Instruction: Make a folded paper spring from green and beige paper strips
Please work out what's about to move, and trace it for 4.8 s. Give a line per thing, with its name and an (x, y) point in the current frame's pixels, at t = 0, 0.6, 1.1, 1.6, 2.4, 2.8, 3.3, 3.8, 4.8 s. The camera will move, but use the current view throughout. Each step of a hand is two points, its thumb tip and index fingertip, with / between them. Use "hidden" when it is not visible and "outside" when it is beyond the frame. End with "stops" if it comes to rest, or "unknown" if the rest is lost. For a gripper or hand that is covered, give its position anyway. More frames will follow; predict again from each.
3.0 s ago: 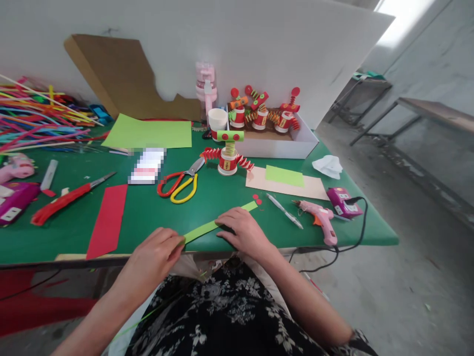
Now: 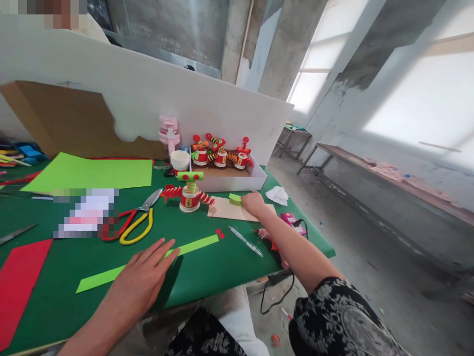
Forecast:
long green paper strip: (157, 259) (155, 258) (156, 252) (162, 246) (200, 216) stops
small green paper rectangle: (240, 200) (252, 197) stops
beige paper sheet: (238, 211) (235, 209) (237, 210) (245, 199) (226, 292) (215, 306) (168, 285) (159, 282) (161, 267)
left hand: (157, 268)/(178, 253) (147, 262)/(168, 246) (142, 256)/(151, 264) (157, 249)/(162, 253) (186, 207)/(176, 208) (188, 209)/(180, 207) (97, 315)/(142, 284) (91, 323)/(126, 303) (105, 285)/(85, 313)
right hand: (247, 203)/(244, 204) (243, 220)/(238, 214) (242, 218)/(236, 210) (255, 198)/(256, 203) (245, 294)/(229, 292) (222, 312)/(214, 320) (182, 289)/(173, 283) (215, 280)/(200, 276) (226, 249)/(226, 259)

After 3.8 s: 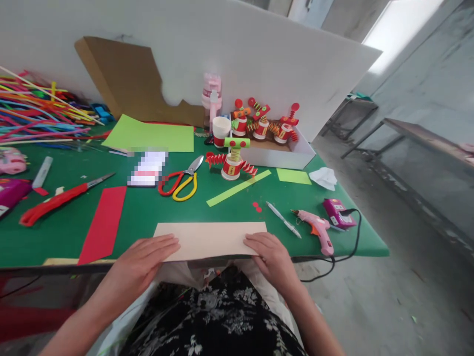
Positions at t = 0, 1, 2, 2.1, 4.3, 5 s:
beige paper sheet: (210, 240) (209, 235) (208, 234) (208, 234) (205, 235) (216, 231)
left hand: (159, 255)/(180, 247) (167, 231)/(154, 247) (167, 231)/(154, 246) (167, 230)/(153, 246) (159, 239)/(186, 221) (185, 239)/(213, 238)
right hand: (253, 250)/(239, 242) (265, 225)/(263, 234) (265, 224)/(263, 232) (265, 224)/(263, 232) (264, 227)/(265, 227) (270, 227)/(268, 222)

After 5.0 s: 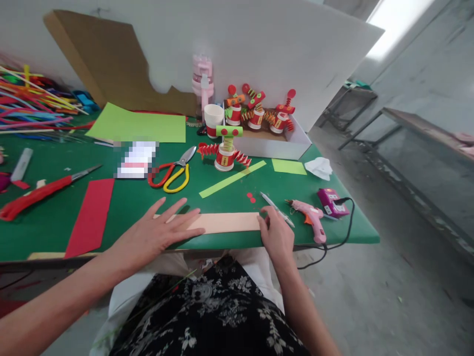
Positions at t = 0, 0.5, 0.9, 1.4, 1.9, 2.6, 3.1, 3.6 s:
left hand: (178, 230)/(206, 229) (169, 227)/(203, 230) (168, 233)/(202, 232) (246, 257)/(236, 217) (186, 255)/(174, 217) (230, 254)/(222, 217) (172, 253)/(161, 214) (169, 254)/(161, 217)
right hand: (264, 217)/(262, 213) (188, 276)/(201, 228) (218, 262)/(229, 221) (232, 252)/(225, 225) (228, 250)/(224, 223) (229, 250)/(224, 224) (201, 258)/(211, 217) (202, 248)/(217, 211)

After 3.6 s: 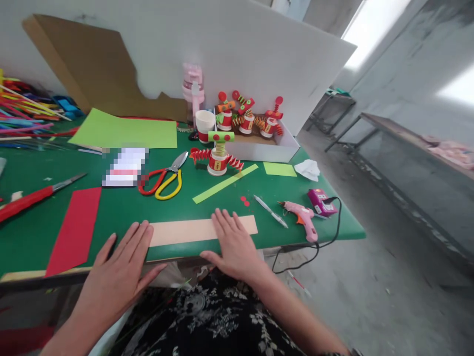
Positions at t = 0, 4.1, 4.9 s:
beige paper sheet: (199, 230) (194, 263) (194, 264)
red and yellow scissors: (166, 177) outside outside
left hand: (163, 262)/(153, 224) outside outside
right hand: (197, 254)/(211, 215) (153, 323)/(163, 316) (172, 296)/(175, 291)

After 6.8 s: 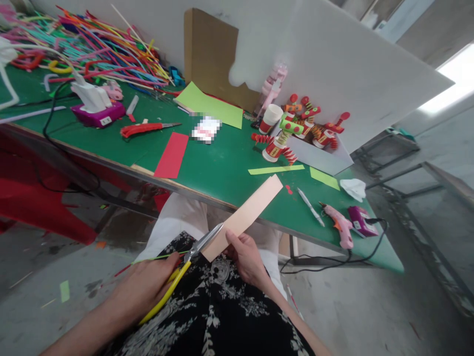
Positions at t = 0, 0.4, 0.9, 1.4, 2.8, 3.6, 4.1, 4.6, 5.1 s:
beige paper sheet: (244, 217) (240, 218) (238, 221) (239, 221) (237, 224) (238, 224) stops
left hand: (176, 271)/(179, 269) (169, 272)/(174, 263) (176, 267)/(177, 264) (174, 268)/(177, 264) (181, 263)/(181, 258) (182, 264)/(182, 259) (182, 263)/(182, 259) (185, 261)/(184, 258) (186, 261)/(185, 259)
right hand: (229, 228)/(222, 235) (236, 220)/(229, 230) (234, 223)/(227, 231) (235, 224)/(227, 230) (241, 222)/(235, 224) stops

